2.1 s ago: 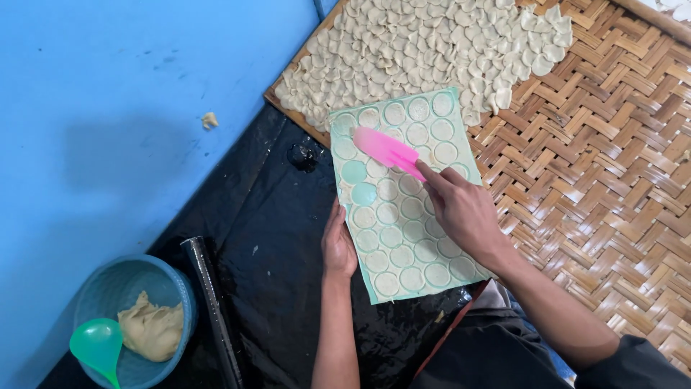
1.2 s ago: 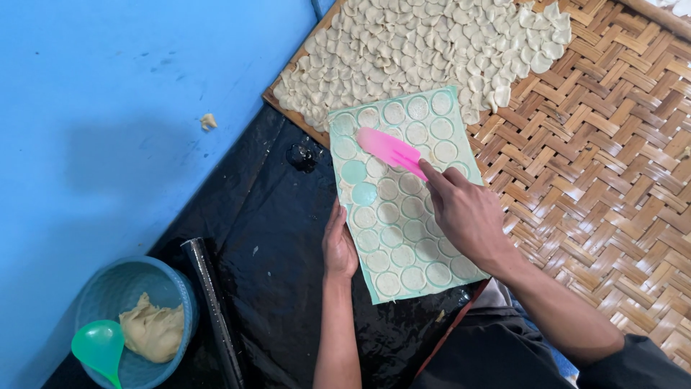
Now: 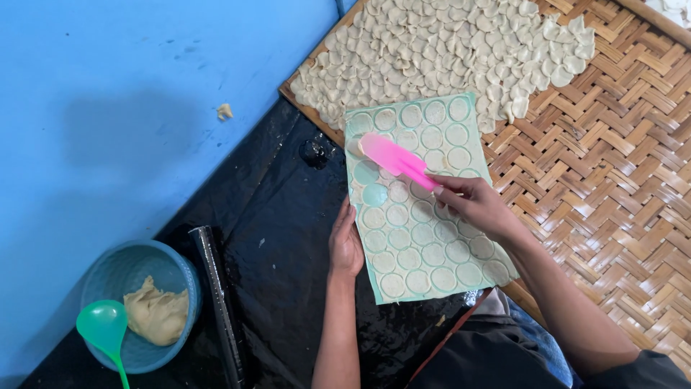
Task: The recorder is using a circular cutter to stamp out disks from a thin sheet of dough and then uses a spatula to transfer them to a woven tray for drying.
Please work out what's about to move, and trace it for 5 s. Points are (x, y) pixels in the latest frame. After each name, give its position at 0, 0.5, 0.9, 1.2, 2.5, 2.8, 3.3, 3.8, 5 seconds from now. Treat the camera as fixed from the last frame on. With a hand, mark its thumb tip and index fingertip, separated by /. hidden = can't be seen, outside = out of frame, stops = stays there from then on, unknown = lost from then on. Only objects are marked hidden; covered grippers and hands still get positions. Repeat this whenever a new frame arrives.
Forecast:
pink plastic spatula: (398, 161) (423, 128) (470, 58) outside outside (514, 100) (448, 149) (449, 143) (439, 145)
green mat with stamped dough sheet: (424, 200) (418, 204) (414, 205) (413, 205) (409, 206) (417, 203) (428, 201) stops
right hand: (438, 195)/(428, 177) (464, 166)/(450, 153) (505, 97)/(491, 85) outside (517, 39)/(514, 5) (531, 157)/(538, 129) (472, 198)/(474, 172) (472, 192)/(472, 163) (473, 188)/(464, 170)

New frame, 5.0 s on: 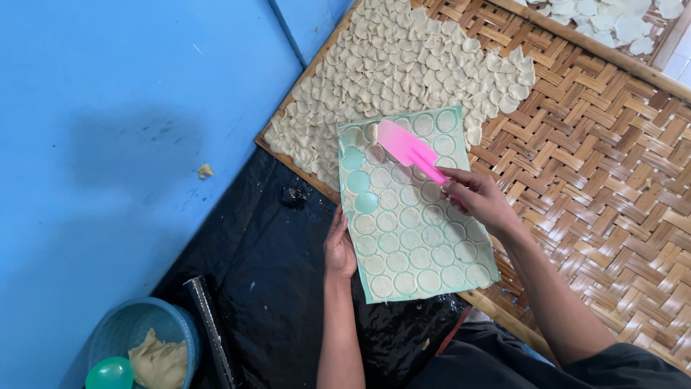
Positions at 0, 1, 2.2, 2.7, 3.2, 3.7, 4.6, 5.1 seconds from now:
pink plastic spatula: (411, 151) outside (412, 125) (400, 152) (395, 142) (398, 144) (395, 144) (416, 105)
right hand: (447, 187)/(437, 172) (445, 1)/outside (447, 159)/(440, 142) (432, 183)/(427, 165) (430, 175)/(421, 153) (432, 175)/(425, 155) (437, 173)/(423, 164) (459, 139)/(443, 128)

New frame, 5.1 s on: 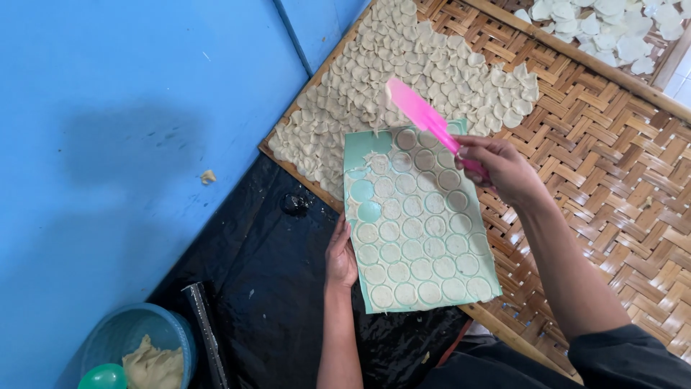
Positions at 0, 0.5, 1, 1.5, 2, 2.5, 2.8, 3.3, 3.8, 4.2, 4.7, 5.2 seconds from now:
pink plastic spatula: (425, 116) (450, 10) outside outside (441, 107) (449, 143) (448, 147) (445, 150) (434, 149) (447, 71) (446, 6) (453, 9)
right hand: (468, 151)/(451, 140) (476, 46)/(468, 40) (451, 16)/(448, 9) (479, 24)/outside (468, 147)/(464, 128) (476, 179)/(474, 162) (474, 181)/(471, 163) (472, 185)/(469, 167) (467, 188)/(460, 173) (477, 108)/(469, 97) (462, 33)/(461, 27) (466, 34)/(468, 27)

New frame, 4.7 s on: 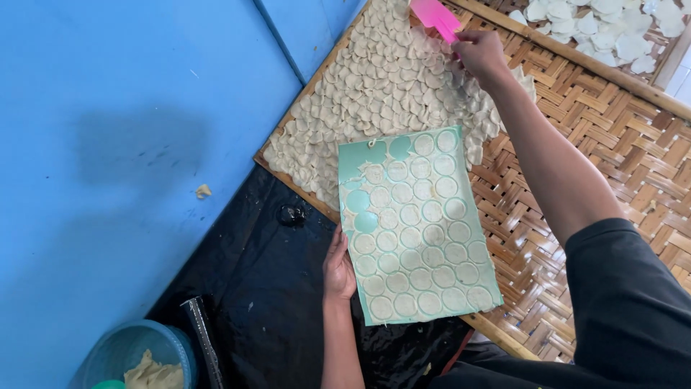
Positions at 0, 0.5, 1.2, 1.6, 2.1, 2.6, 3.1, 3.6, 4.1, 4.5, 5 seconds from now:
pink plastic spatula: (437, 17) (444, 20) (452, 118) (469, 160) (463, 162) (455, 166) (451, 146) (444, 32) (443, 32) (452, 26) (477, 147)
right hand: (455, 44)/(454, 37) (459, 45)/(460, 37) (480, 156)/(477, 139) (490, 202)/(490, 181) (487, 203)/(486, 184) (485, 208)/(478, 193) (486, 187)/(475, 172) (466, 65)/(462, 54) (462, 60)/(459, 50) (480, 55)/(472, 34) (499, 188)/(501, 170)

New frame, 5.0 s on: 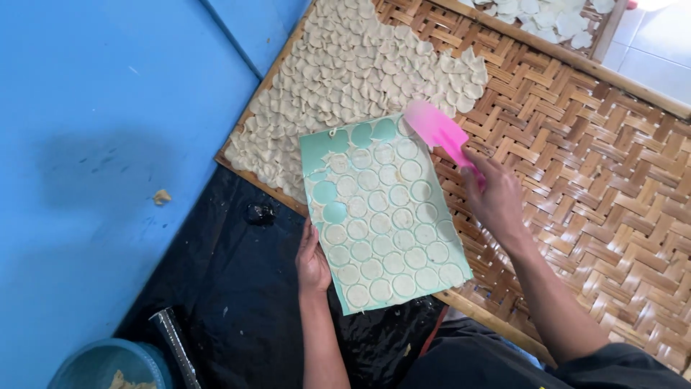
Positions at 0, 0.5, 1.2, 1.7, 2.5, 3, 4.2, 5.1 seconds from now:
pink plastic spatula: (441, 132) (447, 142) (433, 143) (411, 35) outside (408, 11) (450, 161) (428, 50)
right hand: (465, 170)/(465, 152) (470, 178)/(471, 161) (466, 180)/(457, 168) (438, 68)/(433, 59) (419, 3)/outside (434, 37)/(427, 20) (473, 195)/(473, 181) (454, 88)/(450, 78)

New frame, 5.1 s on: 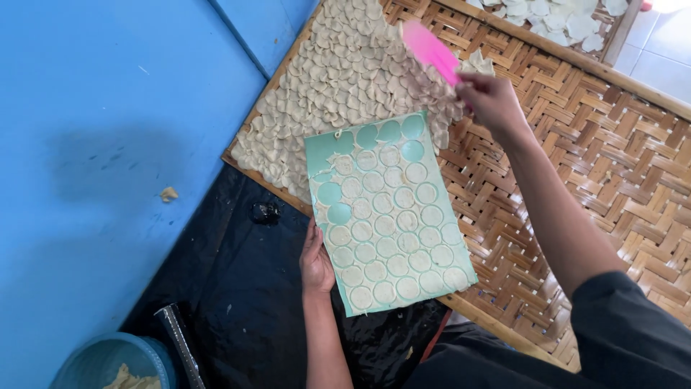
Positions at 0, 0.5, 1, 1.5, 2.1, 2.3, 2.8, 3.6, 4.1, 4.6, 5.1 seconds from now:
pink plastic spatula: (433, 52) (412, 5) (417, 5) (415, 75) (442, 161) (438, 163) (436, 167) (427, 146) (416, 16) (417, 11) (418, 9)
right hand: (459, 89)/(455, 80) (421, 19)/(422, 13) (438, 22)/(431, 6) (448, 109)/(441, 93) (471, 196)/(467, 177) (468, 198)/(465, 179) (465, 200)/(460, 182) (464, 184)/(453, 170) (435, 42)/(436, 30) (433, 30)/(435, 18) (453, 48)/(436, 10)

